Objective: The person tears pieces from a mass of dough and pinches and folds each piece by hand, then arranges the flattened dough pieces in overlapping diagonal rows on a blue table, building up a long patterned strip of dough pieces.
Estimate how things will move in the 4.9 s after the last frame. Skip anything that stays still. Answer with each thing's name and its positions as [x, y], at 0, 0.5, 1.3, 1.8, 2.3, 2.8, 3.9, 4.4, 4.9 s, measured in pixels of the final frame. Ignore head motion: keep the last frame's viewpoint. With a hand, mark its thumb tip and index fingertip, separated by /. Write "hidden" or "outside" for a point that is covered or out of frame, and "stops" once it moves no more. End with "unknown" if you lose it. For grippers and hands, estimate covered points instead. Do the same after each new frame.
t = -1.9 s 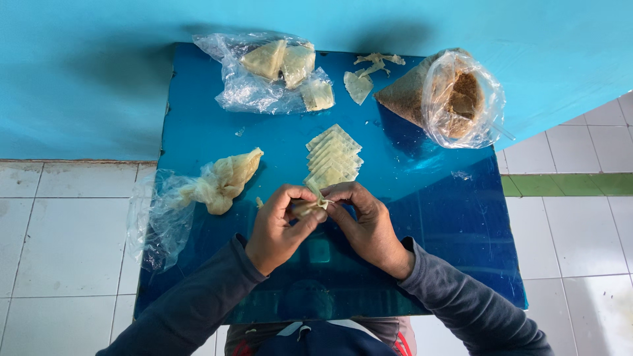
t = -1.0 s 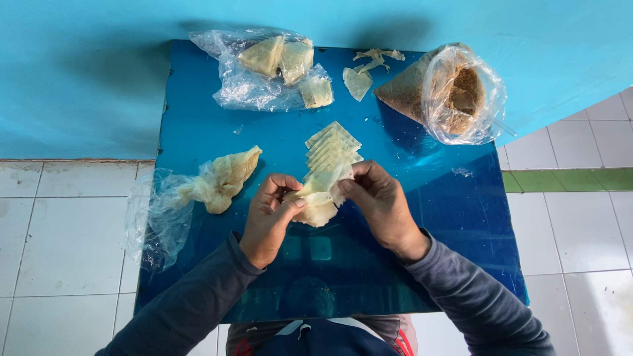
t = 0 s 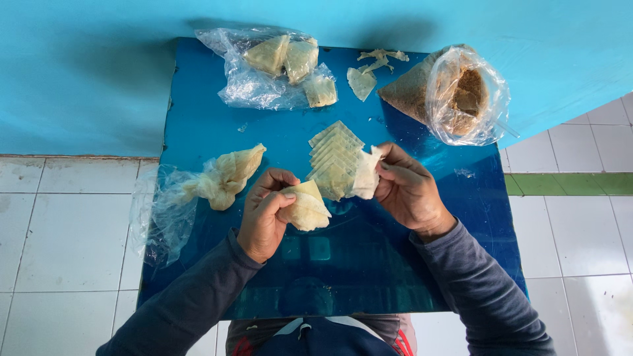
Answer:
stack of thin dough wrappers: [307, 206] [302, 202] [294, 193] [290, 192] [311, 204] [320, 197] [294, 186] stops
thin dough wrapper: [366, 174] [361, 174] [331, 183] [324, 184] hidden hidden hidden hidden hidden
left hand: [287, 195]/[292, 183] [282, 193]/[285, 180] [272, 185]/[274, 172] [271, 184]/[272, 171] [311, 208]/[312, 188] [318, 212]/[318, 183] [285, 189]/[280, 165] stops
right hand: [382, 161]/[372, 156] [360, 170]/[359, 158] [333, 196]/[328, 184] [325, 202]/[321, 188] [329, 220]/[334, 193] [334, 217]/[343, 206] [345, 191]/[344, 182] [336, 210]/[323, 194] [329, 214]/[319, 198]

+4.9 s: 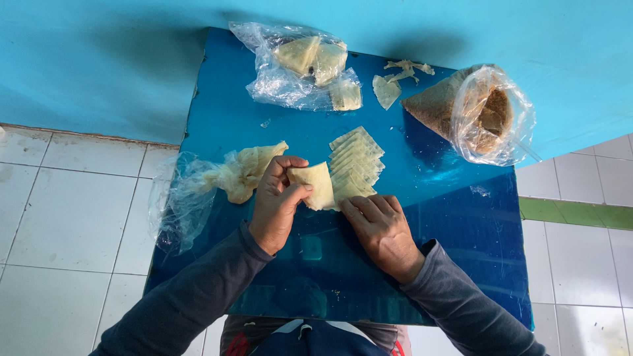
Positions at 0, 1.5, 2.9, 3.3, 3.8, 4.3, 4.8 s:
stack of thin dough wrappers: [315, 186] [341, 209] [307, 189] [310, 190] [335, 204] [343, 210] [345, 219]
thin dough wrapper: hidden [360, 199] [350, 210] [351, 211] [355, 222] hidden hidden
left hand: [307, 188]/[304, 165] [337, 212]/[335, 192] [296, 184]/[290, 168] [298, 184]/[294, 169] [328, 203]/[325, 182] [346, 222]/[345, 195] [347, 224]/[345, 200]
right hand: [350, 218]/[342, 201] [370, 203]/[367, 198] [351, 236]/[340, 215] [345, 237]/[336, 218] [357, 228]/[366, 206] [356, 227]/[360, 213] [364, 219]/[362, 213]

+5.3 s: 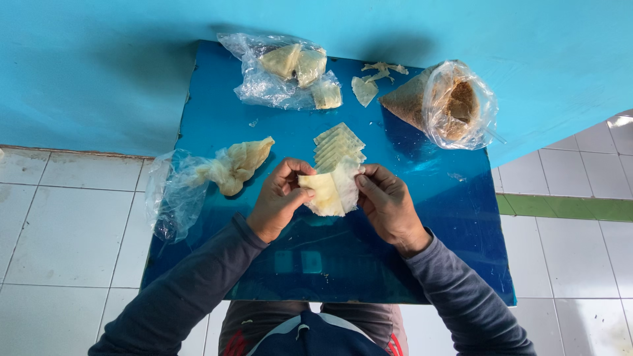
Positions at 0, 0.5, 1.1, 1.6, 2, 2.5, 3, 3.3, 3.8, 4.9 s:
stack of thin dough wrappers: [320, 194] [296, 176] [293, 173] [294, 174] [315, 188] [325, 193] [325, 194] [326, 197] [330, 205] [302, 181]
thin dough wrapper: [347, 185] [372, 167] [325, 197] [325, 200] [329, 204] hidden hidden hidden hidden hidden
thin dough wrapper: hidden hidden hidden hidden hidden hidden hidden hidden [339, 206] [375, 172]
left hand: [311, 192]/[311, 175] [284, 171]/[282, 155] [279, 167]/[278, 153] [282, 169]/[279, 154] [314, 190]/[314, 172] [327, 205]/[332, 179] [328, 203]/[330, 184] [326, 204]/[329, 185] [330, 207]/[330, 193] [290, 176]/[286, 159]
right hand: [362, 178]/[355, 173] [382, 162]/[378, 155] [330, 219]/[321, 202] [326, 225]/[317, 209] [337, 207]/[344, 188] [335, 211]/[340, 193] [341, 209]/[337, 201] [342, 209]/[337, 204] [348, 203]/[340, 200] [382, 168]/[384, 161]

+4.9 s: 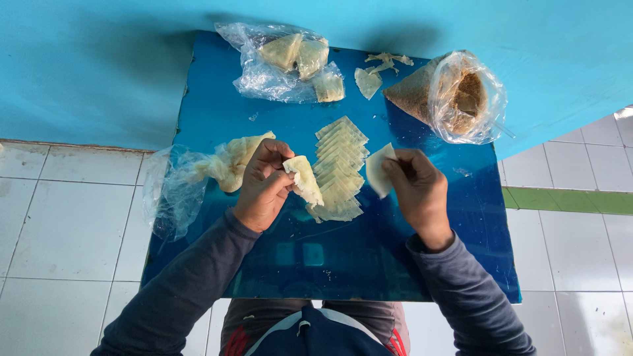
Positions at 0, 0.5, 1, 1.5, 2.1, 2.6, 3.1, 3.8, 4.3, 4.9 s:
stack of thin dough wrappers: [304, 179] [302, 177] [301, 177] [319, 198] [329, 200] [333, 206] [337, 209] [338, 206] [333, 205] [330, 202]
thin dough wrapper: [380, 169] [333, 203] [330, 206] [332, 215] stops
left hand: [291, 173]/[287, 155] [289, 171]/[285, 153] [290, 173]/[285, 154] [316, 196]/[315, 178] [331, 208]/[329, 191] [331, 207]/[329, 195] [333, 211]/[332, 200] [336, 210]/[333, 196] [330, 204]/[325, 191] [327, 204]/[321, 187]
right hand: [387, 165]/[389, 157] [333, 221]/[327, 201] [326, 227]/[318, 207] [337, 219]/[345, 194] [345, 208]/[339, 200] [347, 211]/[346, 197] [350, 203]/[342, 200] [354, 197]/[346, 196] [349, 204]/[346, 198] [347, 206]/[345, 194]

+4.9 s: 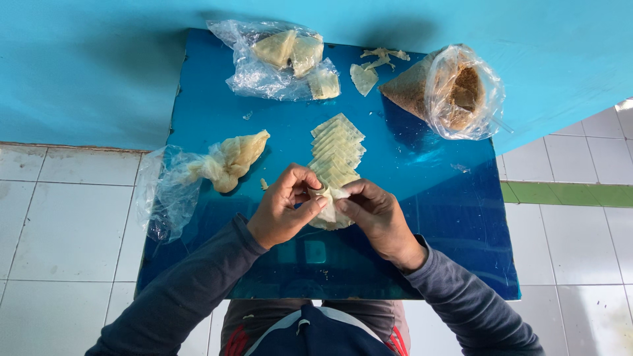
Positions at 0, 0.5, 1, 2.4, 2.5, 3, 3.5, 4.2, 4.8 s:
stack of thin dough wrappers: [324, 202] [319, 186] [290, 176] [295, 179] [303, 186] [330, 205] [331, 211] [313, 203] [298, 187]
thin dough wrapper: [338, 201] [362, 175] [387, 168] [322, 215] [328, 220] [328, 220] [328, 220] [328, 220] hidden
thin dough wrapper: hidden hidden hidden hidden hidden hidden [344, 208] [365, 197] [337, 209]
left hand: [322, 203]/[315, 187] [295, 182]/[286, 168] [276, 165]/[265, 154] [285, 168]/[277, 159] [296, 177]/[289, 169] [326, 206]/[329, 194] [330, 213]/[329, 196] [306, 199]/[303, 185] [290, 180]/[285, 167]
right hand: [342, 205]/[340, 193] [382, 170]/[378, 164] [395, 161]/[395, 156] [317, 234]/[324, 211] [328, 220]/[337, 202] [338, 220]/[341, 199] [354, 201]/[352, 198] [375, 185]/[371, 179] [336, 226]/[327, 205]

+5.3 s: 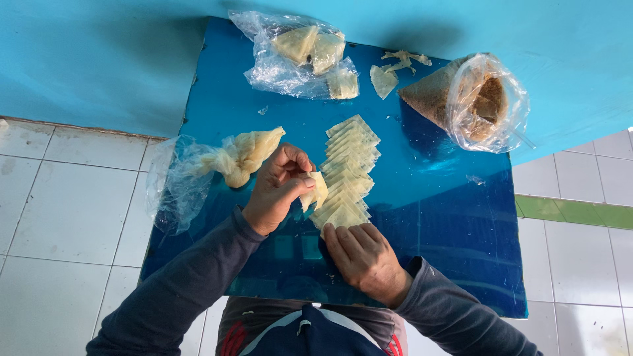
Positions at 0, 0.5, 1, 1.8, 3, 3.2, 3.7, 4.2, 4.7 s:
stack of thin dough wrappers: [314, 191] [328, 198] [338, 220] [308, 197] [314, 202] [319, 252] [359, 287] [359, 246] [347, 266]
thin dough wrapper: [344, 221] [342, 235] [342, 235] [342, 235] hidden hidden hidden hidden hidden
thin dough wrapper: hidden hidden [354, 213] [384, 209] [334, 235] [345, 243] [345, 243] [345, 243] hidden
left hand: [309, 182]/[304, 169] [327, 195]/[323, 180] [341, 213]/[342, 197] [309, 178]/[304, 167] [315, 190]/[312, 179] [327, 235]/[327, 223] [346, 291]/[344, 280] [348, 244]/[342, 233] [335, 268]/[330, 261]
right hand: [332, 244]/[327, 224] [343, 234]/[354, 211] [366, 211]/[362, 204] [370, 207]/[376, 197] [335, 252]/[340, 221] [367, 237]/[349, 207] [376, 294]/[378, 262] [379, 236]/[386, 225] [361, 265]/[368, 252]

